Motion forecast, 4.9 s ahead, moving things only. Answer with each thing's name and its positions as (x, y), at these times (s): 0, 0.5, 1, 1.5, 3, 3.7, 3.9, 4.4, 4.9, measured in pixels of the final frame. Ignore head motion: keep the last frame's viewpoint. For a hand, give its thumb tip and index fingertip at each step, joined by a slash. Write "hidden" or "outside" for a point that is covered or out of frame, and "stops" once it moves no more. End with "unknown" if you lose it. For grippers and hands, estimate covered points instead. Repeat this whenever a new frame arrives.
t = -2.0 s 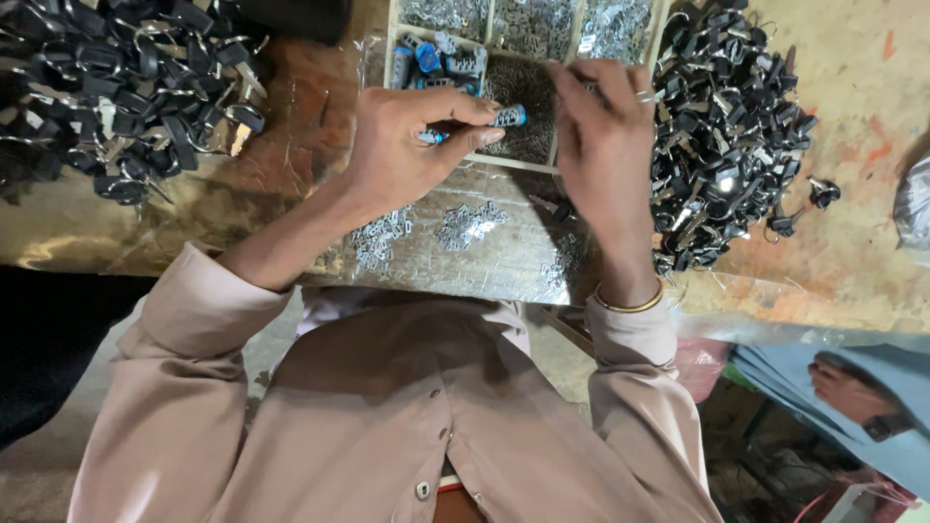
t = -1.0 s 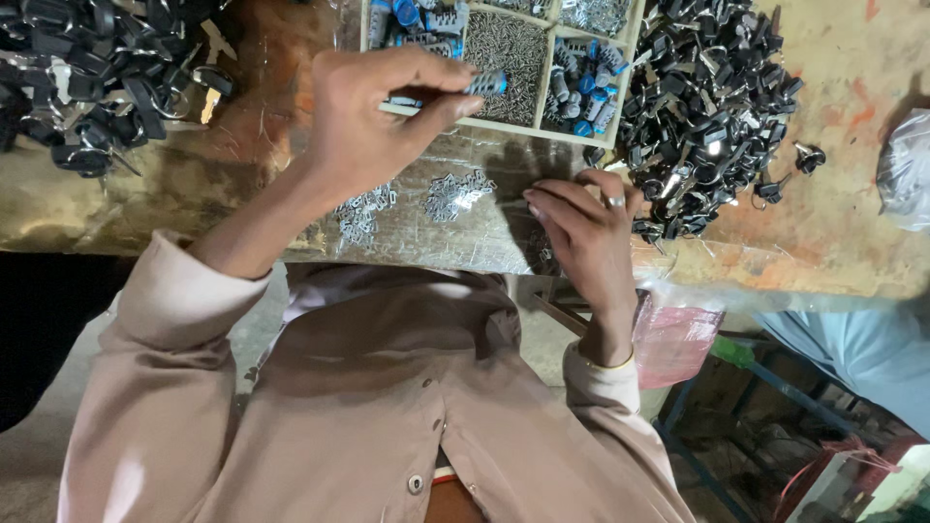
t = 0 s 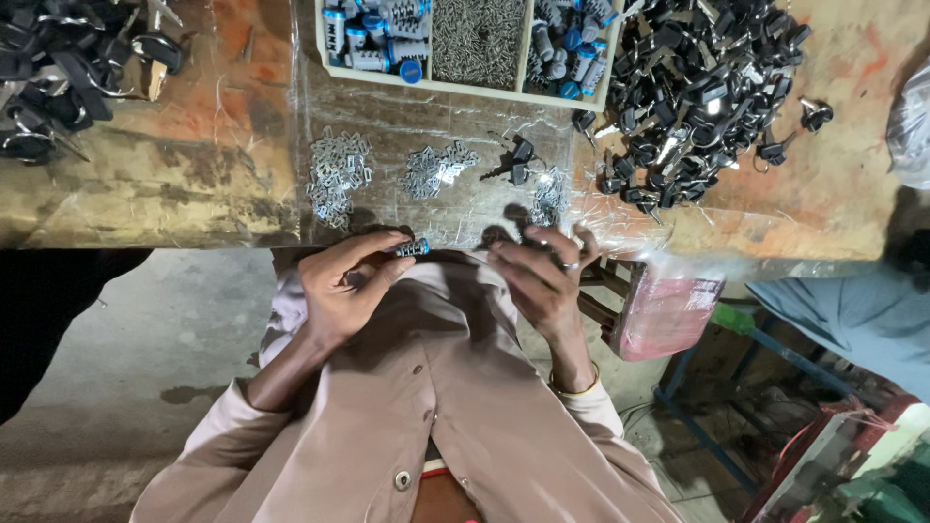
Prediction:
silver lock cylinder with blue cap: (411, 248) (413, 240) (391, 240) (364, 242) (412, 250) (407, 240) (407, 241) (408, 242) (358, 245)
left hand: (402, 259)/(395, 238) (401, 255)/(397, 237) (382, 257)/(373, 241) (356, 257)/(347, 245) (404, 264)/(394, 249) (395, 257)/(387, 239) (397, 258)/(389, 240) (396, 259)/(389, 239) (355, 261)/(339, 246)
right hand: (491, 262)/(490, 255) (445, 255)/(443, 222) (410, 253)/(401, 232) (407, 256)/(409, 241) (484, 262)/(521, 221) (449, 260)/(442, 244) (424, 254)/(427, 228) (417, 253)/(432, 216) (381, 246)/(380, 192)

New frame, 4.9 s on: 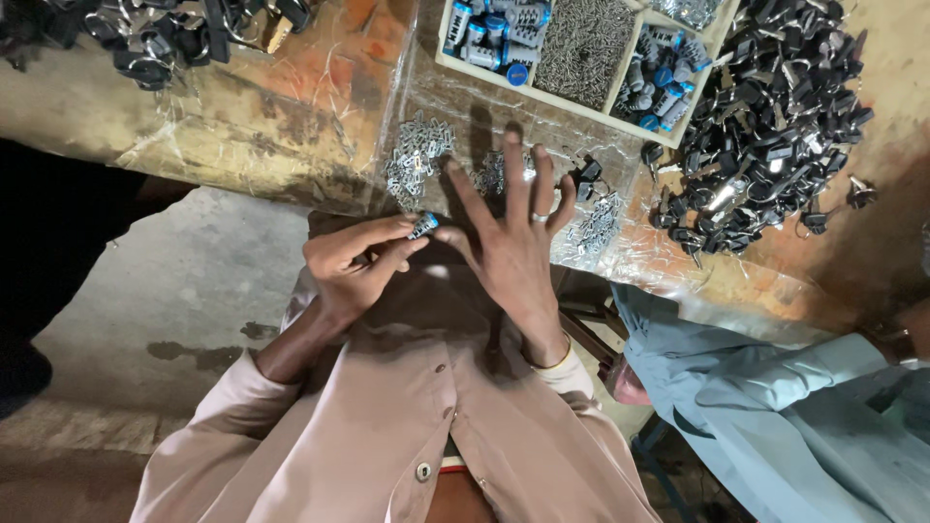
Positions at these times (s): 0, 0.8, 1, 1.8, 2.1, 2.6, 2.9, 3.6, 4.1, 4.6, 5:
silver lock cylinder with blue cap: (423, 227) (474, 238) (483, 239) (481, 234) (483, 234) (485, 235) (484, 232) (464, 226) (467, 225) (487, 265) (483, 244)
black-headed keys on a ring: (586, 177) (586, 177) (586, 177) (586, 177) (586, 177) (586, 177) (586, 177) (586, 177) (586, 177) (586, 177) (606, 274)
left hand: (417, 242)/(406, 224) (463, 253)/(460, 232) (466, 255)/(466, 240) (471, 248)/(466, 230) (461, 248)/(466, 228) (456, 253)/(469, 234) (459, 251)/(468, 235) (457, 242)/(446, 225) (452, 242)/(450, 228) (470, 269)/(478, 253) (462, 240)/(478, 231)
right hand: (445, 233)/(460, 181) (484, 250)/(495, 241) (485, 260)/(496, 248) (514, 262)/(519, 256) (494, 251)/(507, 237) (488, 250)/(519, 226) (482, 252)/(493, 231) (482, 251)/(500, 241) (468, 242)/(494, 234) (504, 251)/(515, 232) (616, 277)/(634, 262)

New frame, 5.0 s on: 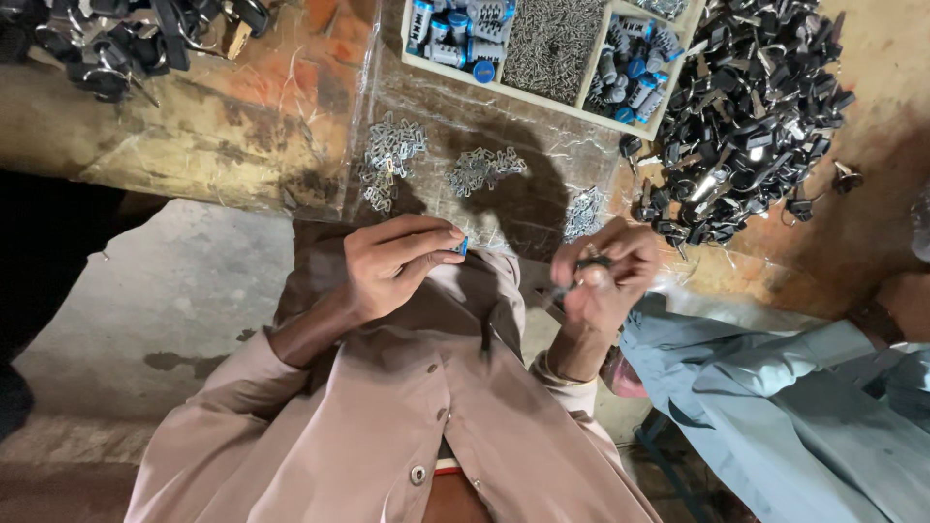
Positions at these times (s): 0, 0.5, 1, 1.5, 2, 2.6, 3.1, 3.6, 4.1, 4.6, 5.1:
silver lock cylinder with blue cap: (459, 245) (451, 245) (499, 394) hidden hidden hidden hidden hidden hidden hidden hidden
black-headed keys on a ring: (584, 272) (516, 261) (514, 357) hidden hidden hidden hidden hidden hidden hidden hidden
silver lock cylinder with blue cap: hidden hidden hidden hidden hidden hidden (570, 29) (545, 10) (555, 20) (547, 32) (542, 33)
black-headed keys on a ring: (645, 209) (645, 209) (645, 209) (645, 209) (665, 229) (696, 227) (598, 156) (573, 150) stops
left hand: (439, 242)/(453, 232) (439, 241)/(446, 232) (463, 283)/(456, 249) (467, 286)/(471, 262) (568, 123)/(580, 97) (618, 59)/(621, 50) (557, 18)/outside (531, 17)/outside (543, 39)/outside (544, 49)/(543, 12) (541, 48)/(537, 16)
right hand: (593, 275)/(610, 258) (490, 260)/(504, 243) (536, 374)/(523, 380) (673, 200)/(704, 175) (640, 223)/(659, 206) (702, 216)/(706, 220) (587, 169)/(607, 151) (560, 75)/(571, 62) (585, 20)/(595, 13) (566, 40)/(569, 18) (557, 41)/(562, 17)

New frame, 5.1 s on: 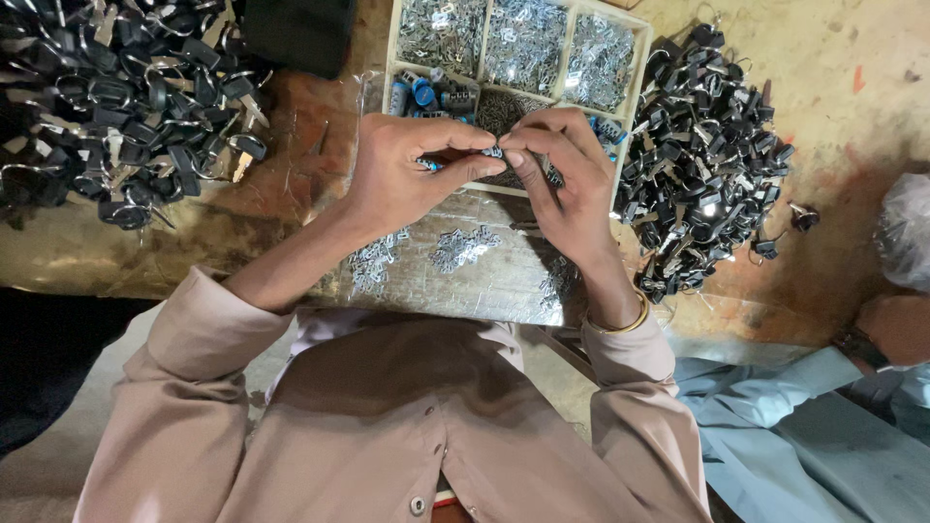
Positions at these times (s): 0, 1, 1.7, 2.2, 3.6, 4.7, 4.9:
silver lock cylinder with blue cap: (494, 151) (498, 155) (506, 155) (496, 160) (504, 153) (411, 323) (424, 324)
left hand: (495, 162)/(488, 139) (497, 170)/(490, 142) (497, 171)/(494, 148) (494, 169)/(488, 152) (490, 166)/(483, 152) (405, 332)/(394, 312) (417, 332)/(412, 314)
right hand: (509, 152)/(510, 137) (516, 154)/(521, 141) (525, 150)/(529, 135) (509, 160)/(505, 146) (521, 159)/(511, 128) (473, 304)/(499, 267) (467, 324)/(514, 274)

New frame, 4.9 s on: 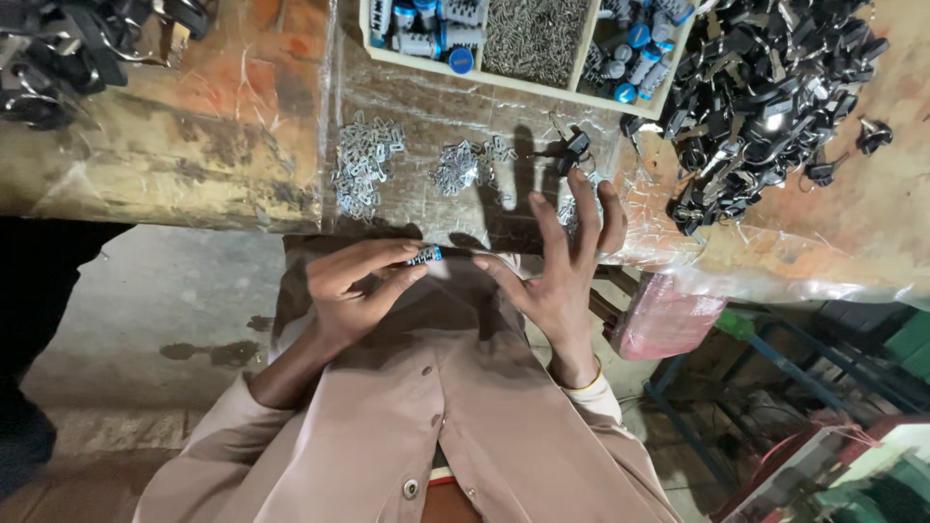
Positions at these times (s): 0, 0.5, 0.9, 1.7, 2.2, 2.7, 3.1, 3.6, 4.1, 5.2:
silver lock cylinder with blue cap: (424, 256) (429, 243) (433, 241) (384, 237) (402, 238) (371, 241) (391, 242) (385, 241) (440, 241) (440, 240)
left hand: (416, 265)/(409, 244) (421, 255)/(413, 237) (422, 257)/(416, 238) (378, 257)/(365, 234) (396, 258)/(386, 236) (367, 260)/(355, 238) (386, 262)/(375, 240) (379, 260)/(368, 239) (427, 262)/(425, 236) (428, 259)/(424, 238)
right hand: (474, 257)/(534, 199) (483, 281)/(480, 266) (448, 251)/(461, 232) (426, 263)/(427, 236) (418, 250)/(419, 236) (411, 188)/(407, 150) (427, 257)/(425, 233) (439, 259)/(436, 232) (481, 247)/(491, 234) (482, 281)/(478, 268)

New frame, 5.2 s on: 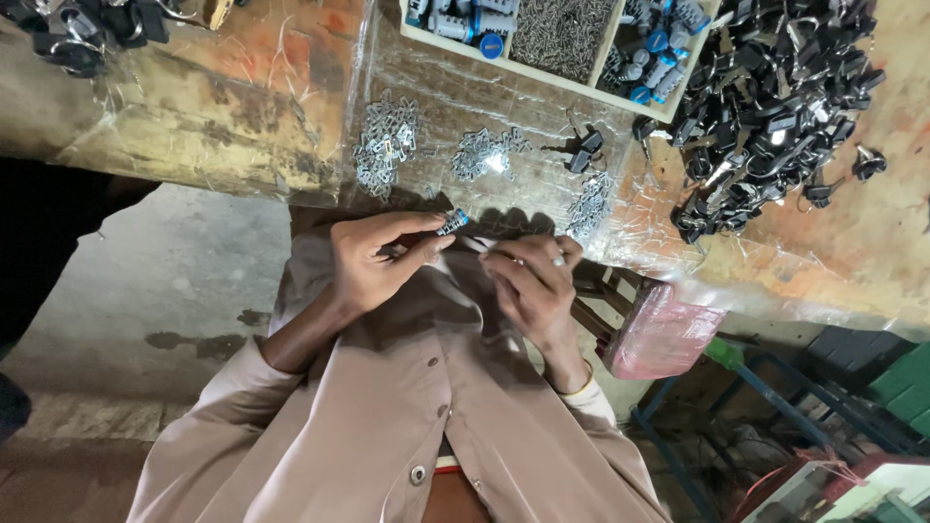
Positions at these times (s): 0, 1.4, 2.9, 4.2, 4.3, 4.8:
right hand: (490, 267)/(488, 253) (526, 244)/(530, 233) (459, 241)/(476, 208) (481, 224)/(483, 217) (468, 227)/(469, 217) (445, 239)/(459, 215)

